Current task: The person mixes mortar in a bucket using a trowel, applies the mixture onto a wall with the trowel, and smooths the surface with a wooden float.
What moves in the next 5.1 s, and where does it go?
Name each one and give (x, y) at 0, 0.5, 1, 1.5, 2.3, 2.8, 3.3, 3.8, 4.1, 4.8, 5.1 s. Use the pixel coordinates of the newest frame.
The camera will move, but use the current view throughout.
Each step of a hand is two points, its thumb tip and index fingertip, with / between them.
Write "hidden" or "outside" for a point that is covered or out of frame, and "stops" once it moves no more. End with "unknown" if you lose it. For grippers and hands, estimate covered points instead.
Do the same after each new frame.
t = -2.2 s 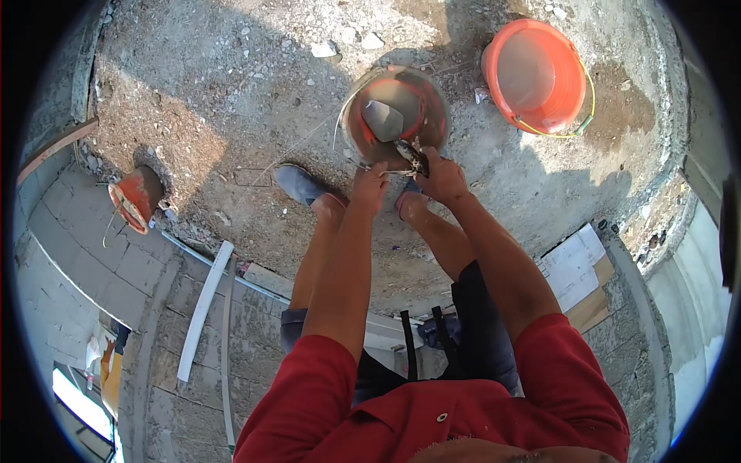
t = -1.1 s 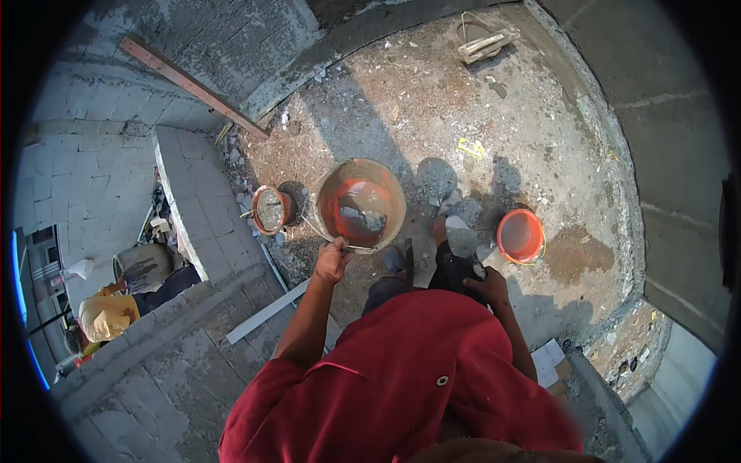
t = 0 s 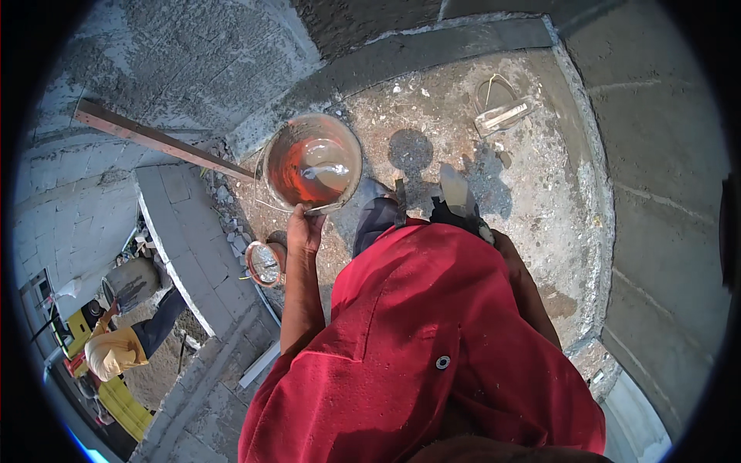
mortar-stained orange bucket: (311, 164) (323, 125) (362, 121) (353, 124) (355, 123) (354, 118) (356, 110) stops
steel masonry trowel: (462, 201) (401, 119) (368, 67) (375, 76) (362, 85) (379, 76) (369, 69) (392, 80) (397, 86) (369, 63) (359, 89)
left hand: (303, 204)/(308, 199) (316, 157)/(315, 155) (348, 139)/(348, 139) (325, 112)/(330, 122) (325, 114)/(331, 125) (321, 116)/(327, 120) (323, 107)/(332, 109) stops
right hand: (475, 247)/(473, 239) (425, 133)/(429, 128) (384, 74)/(380, 67) (389, 86)/(390, 78) (383, 89)/(379, 81) (381, 84)/(388, 81) (377, 77)/(381, 74) (401, 91)/(405, 87) (403, 94)/(409, 93) (378, 74)/(382, 70) (382, 95)/(379, 86)

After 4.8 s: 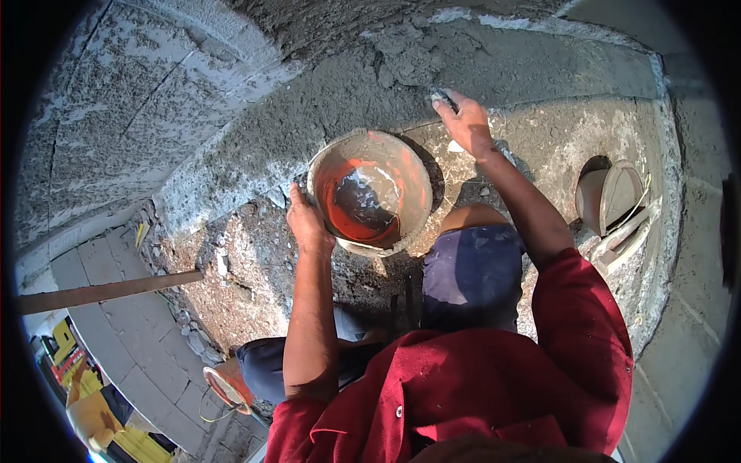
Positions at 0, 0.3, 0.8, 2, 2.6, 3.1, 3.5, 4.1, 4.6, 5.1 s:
mortar-stained orange bucket: (369, 192) (372, 194) (367, 203) (363, 209) (363, 218) (371, 218) (385, 204) (350, 263) (346, 270) (341, 276)
steel masonry trowel: (418, 72) (388, 141) (510, 120) (408, 119) (333, 124) (289, 154) (232, 175) (213, 176) (256, 173) (329, 118)
left hand: (291, 185)/(314, 182) (291, 182)/(315, 180) (287, 197)/(315, 196) (286, 207)/(299, 204) (291, 225)/(313, 218) (303, 230)/(325, 241) (316, 222)/(343, 230) (295, 291)/(311, 276) (292, 306)/(307, 290) (285, 307)/(301, 291)
right hand: (436, 104)/(444, 92) (444, 168)/(439, 142) (533, 141)/(541, 132) (436, 117)/(438, 98) (366, 127)/(373, 126) (312, 151)/(321, 143) (244, 181)/(255, 173) (229, 169)/(245, 173) (287, 178)/(300, 173) (354, 139)/(363, 141)

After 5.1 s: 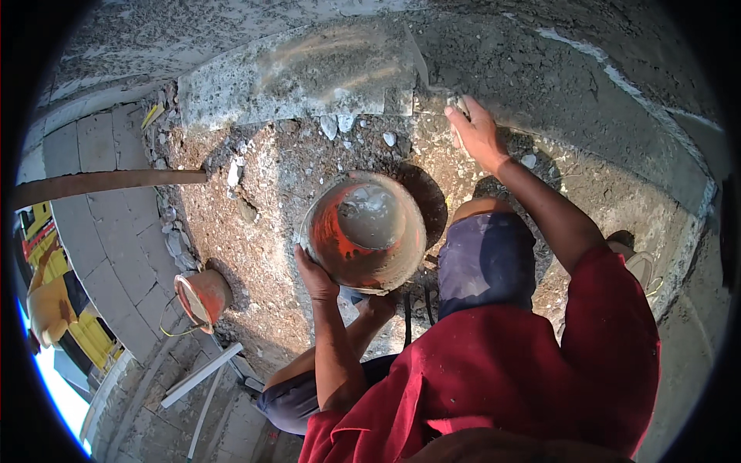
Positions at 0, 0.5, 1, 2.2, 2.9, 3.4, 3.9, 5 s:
mortar-stained orange bucket: (364, 233) (359, 231) (365, 223) (410, 172) (433, 168) (438, 163) (426, 173) (434, 168)
steel masonry trowel: (427, 74) (362, 86) (452, 56) (524, 159) (497, 71) (538, 84) (518, 143) (519, 63)
left hand: (296, 246)/(315, 233) (292, 239)/(314, 227) (293, 234)/(312, 221) (329, 162)/(348, 153) (350, 156)/(379, 162) (364, 138)/(383, 140) (341, 161)/(369, 161) (353, 147)/(380, 152)
right hand: (446, 108)/(449, 112) (397, 107)/(406, 105) (457, 84)/(462, 86) (543, 193)/(546, 170) (514, 101)/(521, 86) (555, 130)/(564, 105) (541, 168)/(546, 144) (540, 100)/(547, 84)

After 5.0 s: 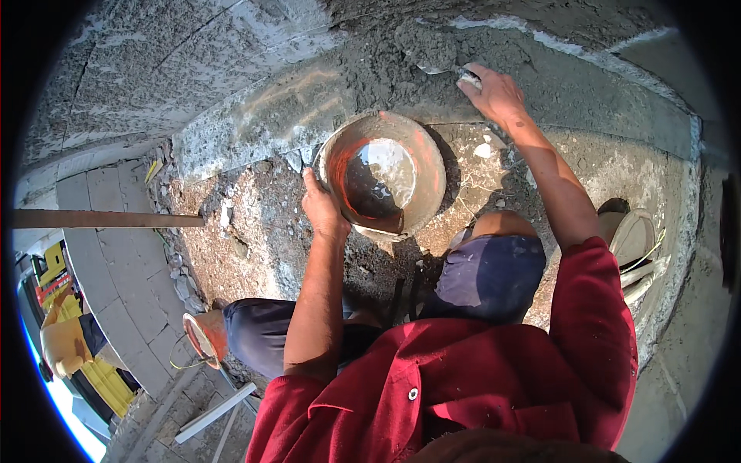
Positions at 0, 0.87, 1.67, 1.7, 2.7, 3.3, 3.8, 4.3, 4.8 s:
mortar-stained orange bucket: (383, 175) (384, 179) (385, 174) (385, 176) (372, 199) (368, 204) (366, 200) stops
steel masonry trowel: (439, 58) (394, 83) (409, 102) (404, 114) (346, 93) (375, 76) (404, 124) (371, 128) (391, 125)
left hand: (305, 169)/(333, 170) (304, 177)/(333, 176) (307, 164)/(333, 164) (307, 162)/(334, 165) (298, 200)/(325, 197) (294, 207)/(316, 203) (292, 201)/(316, 197) stops
right hand: (466, 85)/(473, 69) (404, 97)/(414, 86) (456, 119)/(453, 92) (456, 126)/(449, 99) (363, 97)/(370, 105) (388, 85)/(396, 90) (425, 143)/(425, 126) (403, 135)/(412, 138) (418, 156)/(422, 141)

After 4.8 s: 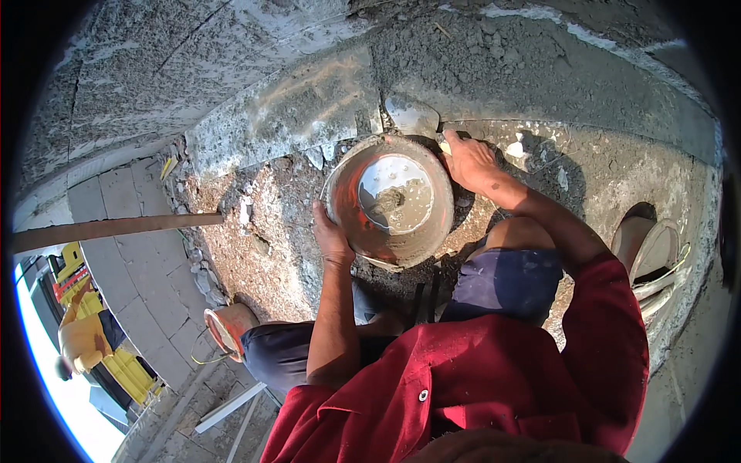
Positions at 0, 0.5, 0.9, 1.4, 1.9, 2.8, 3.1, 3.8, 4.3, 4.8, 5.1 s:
mortar-stained orange bucket: (389, 201) (386, 200) (392, 198) (398, 196) (406, 185) (418, 177) (416, 178) stops
steel masonry trowel: (419, 120) (438, 120) (405, 70) (394, 80) (485, 104) (464, 115) (466, 105) (473, 56) (459, 61) (469, 102) (501, 103)
left hand: (316, 202)/(341, 195) (312, 202)/(338, 198) (317, 200)/(342, 193) (322, 197)/(342, 187) (323, 186)/(348, 178) (336, 164)/(361, 164) (335, 171)/(360, 172) (328, 177)/(358, 179) (328, 180)/(349, 169) stops
right hand: (448, 155)/(452, 138) (462, 147)/(465, 131) (429, 91)/(430, 81) (410, 95)/(414, 97) (509, 122)/(510, 101) (515, 146)/(514, 118) (502, 124)/(498, 103) (497, 65)/(487, 76) (474, 72)/(469, 83) (494, 109)/(484, 117) (528, 129)/(519, 124)

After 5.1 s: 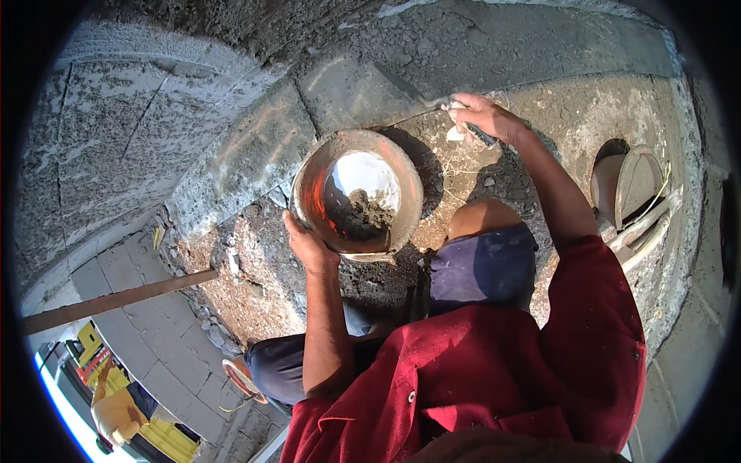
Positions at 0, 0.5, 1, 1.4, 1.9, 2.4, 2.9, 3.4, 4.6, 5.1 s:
steel masonry trowel: (419, 96) (411, 54) (419, 51) (357, 143) (413, 110) (396, 55) (387, 113) (356, 119) (326, 76) (333, 82)
right hand: (451, 112)/(444, 109) (434, 69)/(440, 53) (453, 72)/(459, 51) (413, 130)/(391, 112) (447, 113)/(447, 92) (416, 64)/(425, 47) (441, 118)/(437, 91) (390, 119)/(381, 101) (346, 81)/(360, 87) (364, 97)/(361, 90)

